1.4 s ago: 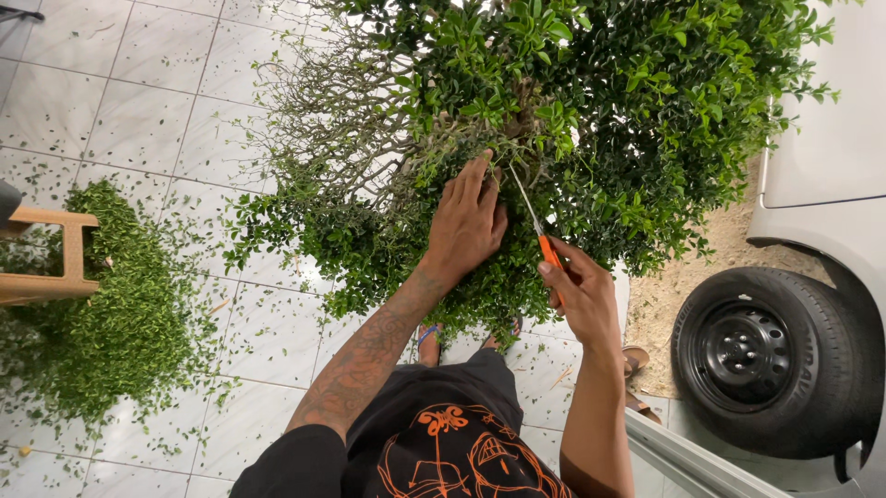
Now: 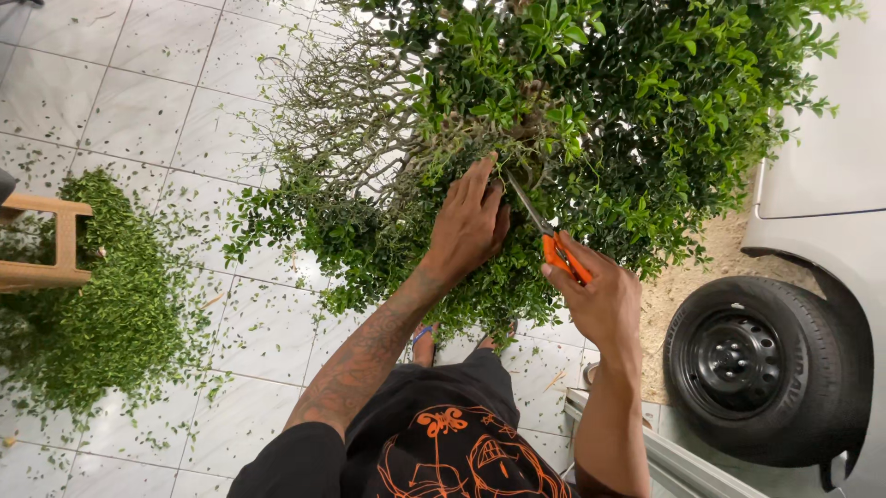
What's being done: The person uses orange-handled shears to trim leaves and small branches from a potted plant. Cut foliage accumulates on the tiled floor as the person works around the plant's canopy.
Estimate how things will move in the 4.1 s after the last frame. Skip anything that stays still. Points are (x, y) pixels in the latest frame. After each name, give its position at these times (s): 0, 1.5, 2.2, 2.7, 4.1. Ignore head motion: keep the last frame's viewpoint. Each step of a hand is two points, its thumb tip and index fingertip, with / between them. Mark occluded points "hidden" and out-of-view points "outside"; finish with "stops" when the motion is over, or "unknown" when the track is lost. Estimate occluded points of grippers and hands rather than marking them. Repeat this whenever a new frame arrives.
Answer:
right hand: (546, 265)/(560, 236) (552, 258)/(547, 239) (551, 261)/(540, 250) (569, 250)/(564, 246) (543, 276)/(557, 251)

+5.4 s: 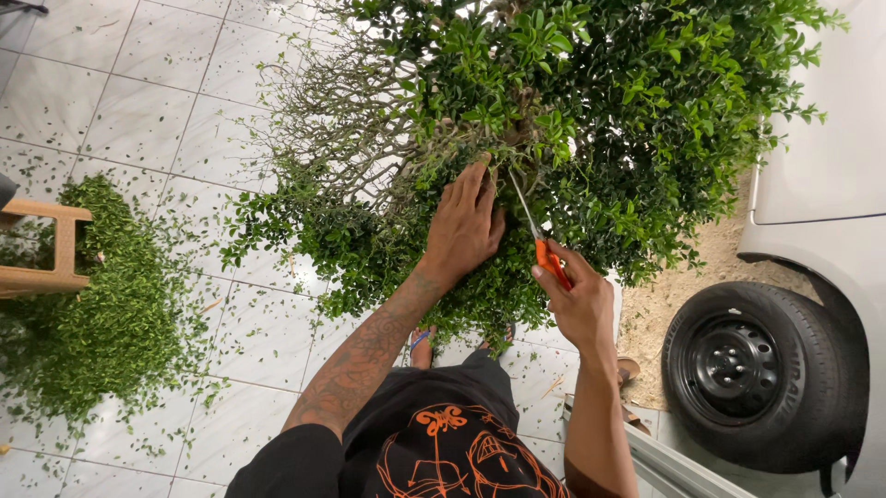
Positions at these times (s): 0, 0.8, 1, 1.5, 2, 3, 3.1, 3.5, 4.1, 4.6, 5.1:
left hand: (501, 208)/(497, 169) (498, 207)/(491, 171) (499, 207)/(493, 171) (497, 207)/(490, 177) (495, 208)/(489, 177) (500, 209)/(491, 185) stops
right hand: (536, 270)/(548, 247) (533, 282)/(552, 248) (534, 275)/(555, 239) (530, 277)/(546, 244) (519, 270)/(540, 238) (522, 279)/(543, 248) (522, 278)/(544, 247) (524, 266)/(541, 236) (538, 269)/(555, 236) (538, 267)/(554, 233) (545, 252)/(555, 218)

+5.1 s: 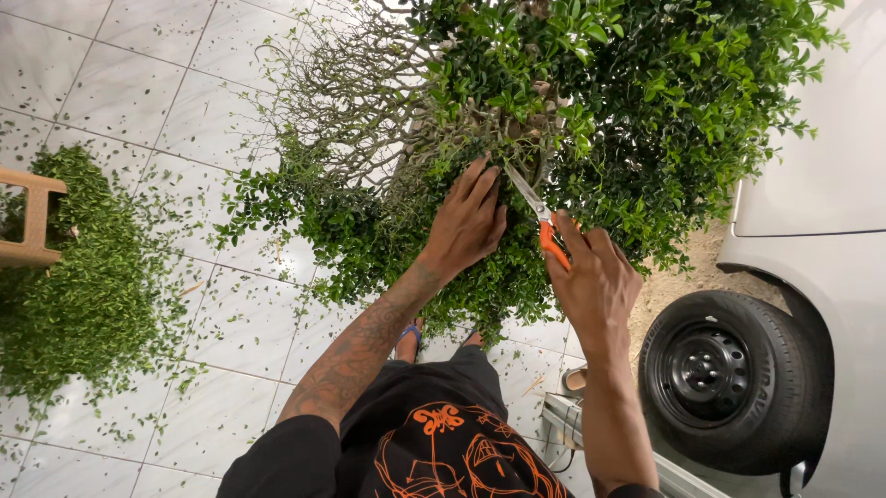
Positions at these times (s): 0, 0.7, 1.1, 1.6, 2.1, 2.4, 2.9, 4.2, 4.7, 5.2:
orange-handled shears: (544, 216) (543, 218) (535, 215) (532, 209) (543, 216) (540, 207) (550, 203) (551, 261) (555, 268) (549, 240)
left hand: (506, 204)/(498, 180) (506, 204)/(498, 181) (507, 204)/(498, 182) (507, 204)/(498, 182) (507, 204)/(498, 181) (508, 203)/(500, 182) (505, 203)/(500, 179) (514, 175)/(486, 123) (516, 155)/(507, 132) (493, 155)/(485, 131)
right hand: (551, 247)/(563, 214) (550, 256)/(560, 221) (537, 247)/(551, 222) (534, 238)/(548, 214) (547, 254)/(565, 219) (547, 240)/(560, 203) (551, 244)/(571, 207) (542, 300)/(564, 266) (542, 306)/(566, 273) (537, 277)/(570, 246)

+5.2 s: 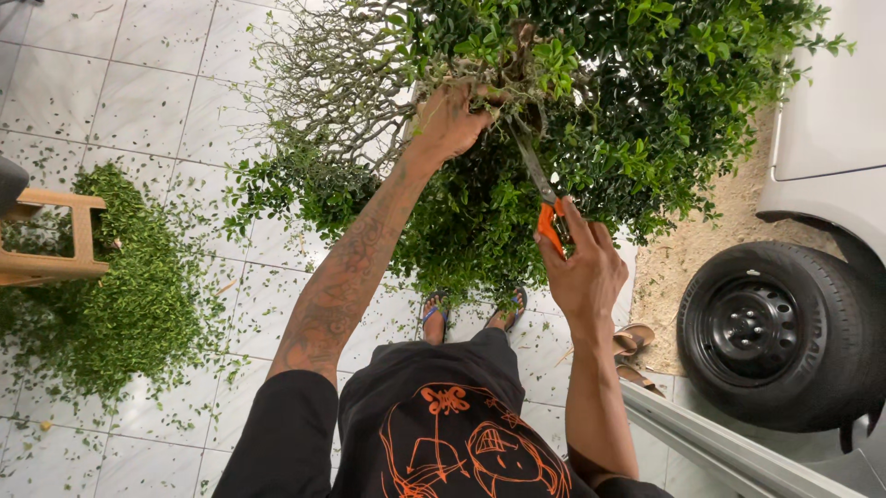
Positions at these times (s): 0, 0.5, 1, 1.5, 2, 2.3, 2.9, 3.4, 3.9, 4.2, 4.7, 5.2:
orange-handled shears: (548, 196) (538, 188) (546, 191) (554, 193) (528, 193) (523, 188) (528, 204) (529, 207) (533, 211) (522, 211) (516, 195) (518, 180)
left hand: (486, 115)/(476, 91) (488, 131)/(496, 133) (491, 127)/(466, 80) (484, 134)/(503, 114) (487, 113)/(488, 102) (492, 114)/(490, 108) (491, 108)/(476, 87) (497, 102)/(478, 93) (472, 121)/(450, 96) (475, 117)/(453, 93) (470, 110)/(459, 110) (467, 107)/(464, 97)
right hand: (539, 236)/(571, 200) (531, 228)/(558, 195) (533, 231)/(568, 195) (541, 235)/(574, 200) (547, 217)/(525, 211) (542, 212)/(522, 205) (544, 235)/(525, 227) (538, 239)/(524, 225) (529, 253)/(537, 224) (536, 238)/(519, 227) (536, 219)/(519, 218) (537, 205)/(528, 210)

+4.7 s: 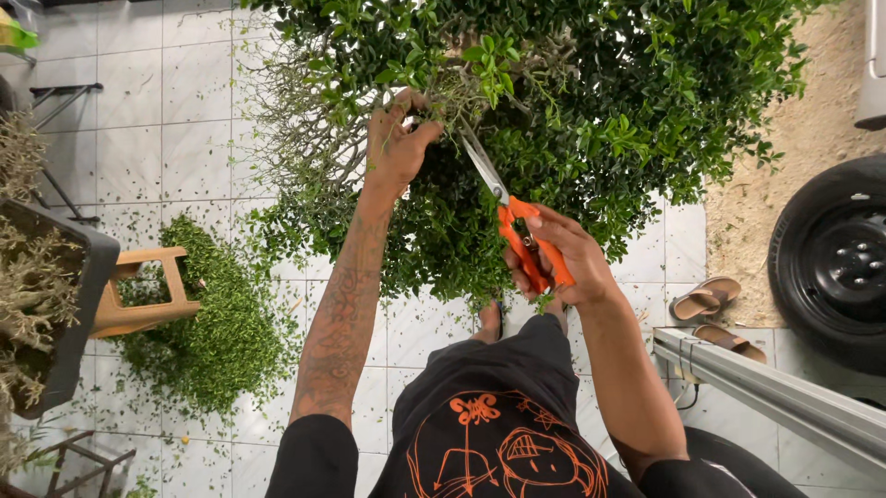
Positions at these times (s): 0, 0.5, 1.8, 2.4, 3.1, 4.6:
orange-handled shears: (504, 198) (499, 184) (568, 245) (536, 226) (502, 198) (490, 193)
left hand: (440, 117)/(427, 121) (430, 119)/(423, 110) (456, 158)/(450, 135) (459, 177)/(427, 133) (454, 200)/(430, 158) (453, 202)/(428, 160)
right hand: (528, 221)/(514, 220) (522, 208)/(517, 213) (565, 298)/(580, 253) (536, 271)/(557, 227) (513, 238)/(522, 193) (503, 233)/(508, 189)

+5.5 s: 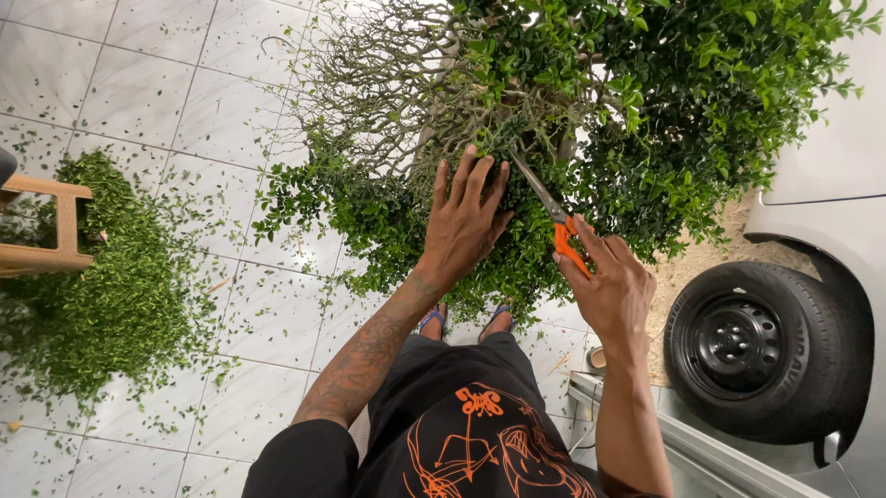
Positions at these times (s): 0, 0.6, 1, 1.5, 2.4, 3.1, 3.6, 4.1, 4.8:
left hand: (512, 208)/(506, 165) (512, 209)/(507, 165) (511, 208)/(506, 165) (511, 208)/(505, 167) (511, 207)/(504, 165) (511, 206)/(505, 163) (491, 199)/(519, 173) (501, 203)/(520, 174) (497, 204)/(521, 178)

